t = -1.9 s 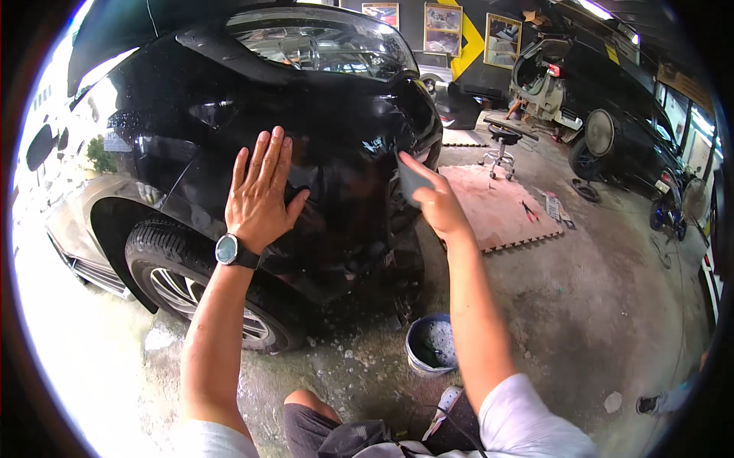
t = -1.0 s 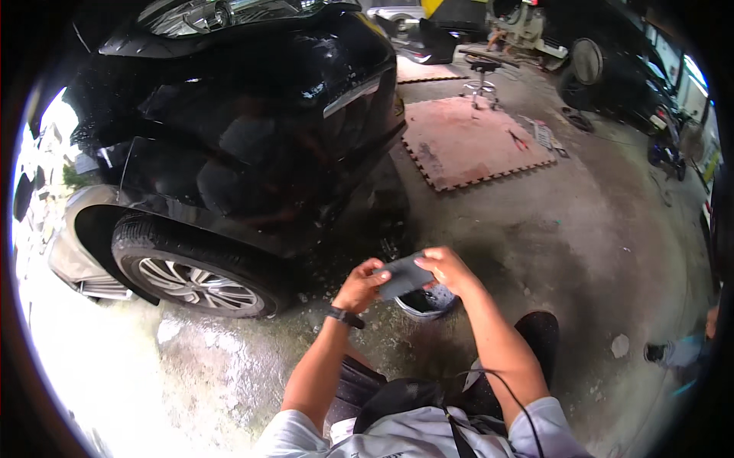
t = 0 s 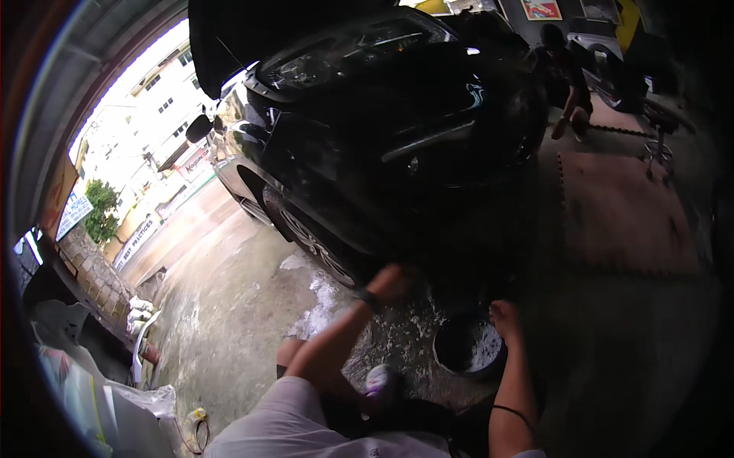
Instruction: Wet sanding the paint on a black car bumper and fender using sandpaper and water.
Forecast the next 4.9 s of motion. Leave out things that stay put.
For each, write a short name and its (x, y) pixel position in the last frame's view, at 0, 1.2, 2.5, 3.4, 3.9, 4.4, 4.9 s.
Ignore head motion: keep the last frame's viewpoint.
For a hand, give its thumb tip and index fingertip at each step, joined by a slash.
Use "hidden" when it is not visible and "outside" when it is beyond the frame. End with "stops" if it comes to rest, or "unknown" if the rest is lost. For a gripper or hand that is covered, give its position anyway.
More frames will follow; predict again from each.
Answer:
left hand: (409, 276)/(418, 272) (334, 147)/(318, 117) (329, 159)/(313, 125) (317, 131)/(306, 101) (335, 145)/(319, 113) (301, 133)/(275, 112) (297, 146)/(276, 120)
right hand: (489, 304)/(489, 301) (482, 311)/(482, 310) (482, 314)/(482, 314) (471, 311)/(471, 309) stops

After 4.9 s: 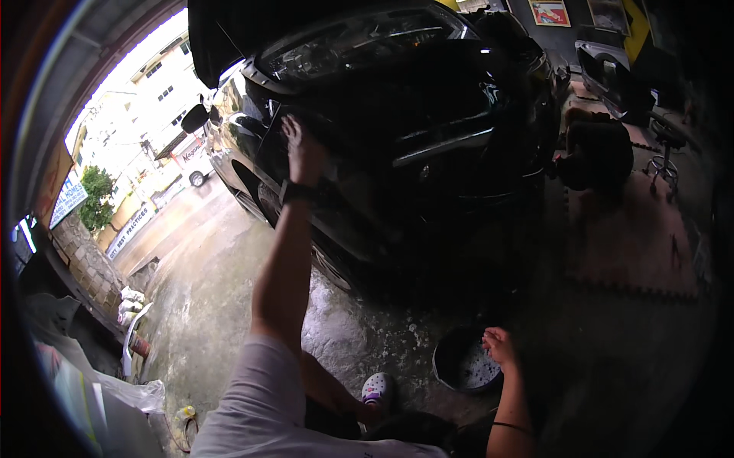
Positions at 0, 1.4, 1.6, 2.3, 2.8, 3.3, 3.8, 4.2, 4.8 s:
left hand: (321, 145)/(300, 115) (314, 146)/(293, 116) (308, 147)/(290, 115) (321, 160)/(308, 125) (297, 139)/(284, 108) (308, 147)/(294, 113) (325, 161)/(313, 126) (322, 161)/(309, 126) (304, 145)/(283, 117)
right hand: (485, 331)/(484, 329) (480, 331)/(480, 328) (480, 332)/(479, 328) (480, 335)/(482, 333) (476, 334)/(477, 332) (474, 335)/(477, 334) (477, 338)/(480, 336) (473, 338)/(477, 336) (470, 335)/(472, 333)

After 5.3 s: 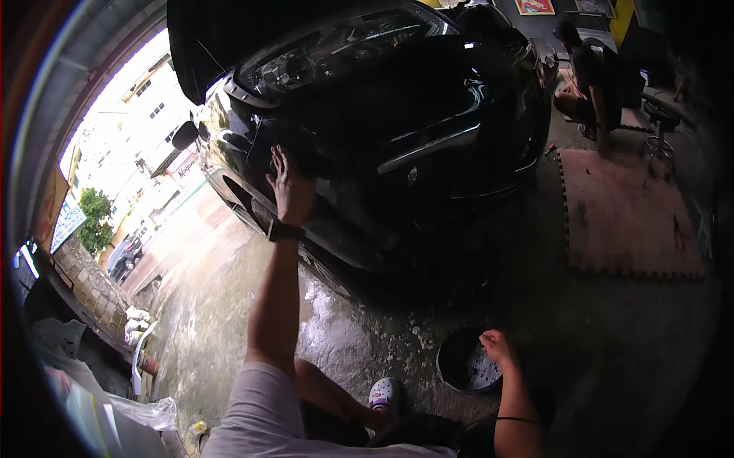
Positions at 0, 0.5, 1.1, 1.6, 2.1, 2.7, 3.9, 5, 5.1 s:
left hand: (297, 169)/(271, 140) (243, 156)/(230, 132) (306, 175)/(280, 150) (268, 172)/(247, 148) (299, 198)/(274, 168) (322, 237)/(298, 217) (324, 162)/(273, 157) (328, 149)/(276, 150) unknown
right hand: (476, 334)/(478, 331) (457, 330)/(458, 327) (481, 335)/(483, 334) (464, 331)/(465, 328) (467, 332)/(468, 329) (476, 332)/(476, 329) (459, 360)/(471, 352) (449, 383)/(461, 378) (448, 383)/(460, 377)

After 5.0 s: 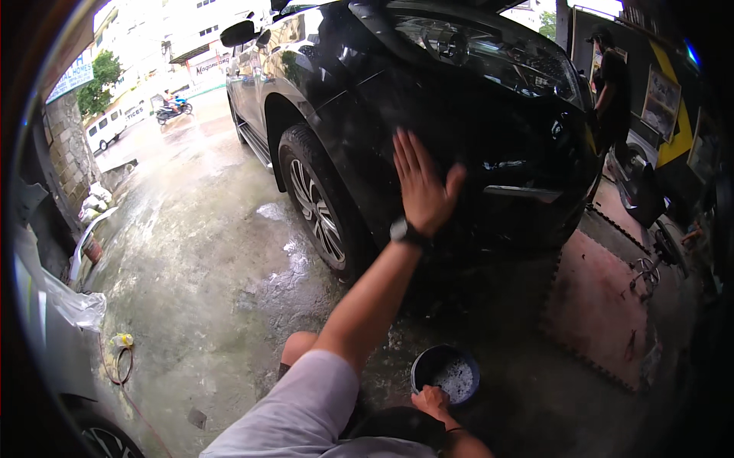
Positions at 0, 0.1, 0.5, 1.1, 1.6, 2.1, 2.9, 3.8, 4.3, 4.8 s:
dark grey sandpaper pad: hidden hidden hidden hidden hidden hidden (342, 180) (324, 217) (325, 214) (326, 211)
green wet cloth: hidden hidden hidden hidden hidden hidden hidden (379, 62) (334, 226) (446, 379)
right hand: (414, 392)/(424, 391) (413, 392)/(424, 391) (412, 392)/(423, 389) (408, 392)/(420, 389) (407, 392)/(419, 389) (407, 392)/(420, 389) (428, 367)/(430, 370) (387, 77)/(389, 55) (346, 219)/(336, 210) (440, 379)/(446, 373)

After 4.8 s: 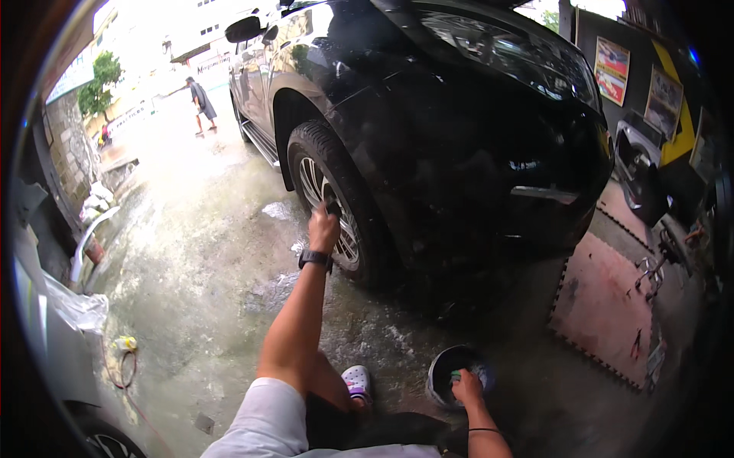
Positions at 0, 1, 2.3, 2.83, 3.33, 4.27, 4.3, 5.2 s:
dark grey sandpaper pad: (333, 210) hidden hidden (445, 340) (428, 371) hidden hidden (476, 244)
left hand: (336, 220)/(332, 209) (380, 143)/(348, 124) (364, 106)/(335, 93) (446, 344)/(445, 339) (433, 363)/(435, 358) (368, 74)/(362, 48) (375, 74)/(366, 44) (365, 63)/(363, 36)
right hand: (450, 377)/(457, 371) (427, 388)/(444, 385) (423, 387)/(440, 384) (430, 383)/(438, 378) (438, 369)/(438, 362) (467, 272)/(481, 252) (462, 248)/(475, 220) (469, 243)/(488, 249)

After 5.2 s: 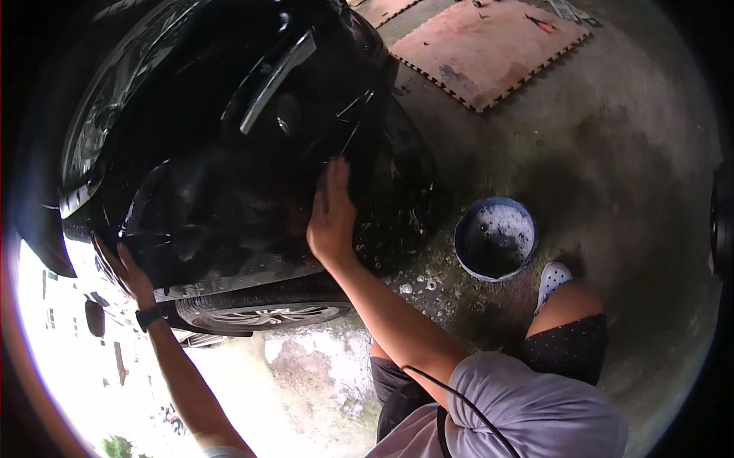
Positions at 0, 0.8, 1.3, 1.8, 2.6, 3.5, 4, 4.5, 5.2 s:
dark grey sandpaper pad: (329, 181) (395, 228) (392, 245) (380, 250) (373, 306) (390, 318) (388, 288) (394, 265) hidden
green wet cloth: hidden hidden hidden (481, 219) (371, 181) (461, 216) (479, 223) (497, 223) (522, 223)
left hand: (115, 240)/(94, 231) (377, 227)/(374, 230) (369, 240)/(369, 242) (358, 245)/(359, 237) (354, 304)/(354, 301) (351, 337)/(354, 335) (368, 292)/(365, 286) (374, 260)/(376, 255) (185, 261)/(177, 250)
right hand: (322, 191)/(343, 165) (407, 202)/(394, 206) (399, 227)/(393, 222) (470, 224)/(476, 223) (360, 205)/(351, 178) (351, 158)/(360, 149) (469, 229)/(475, 213) (401, 256)/(390, 248) (362, 228)/(366, 218)

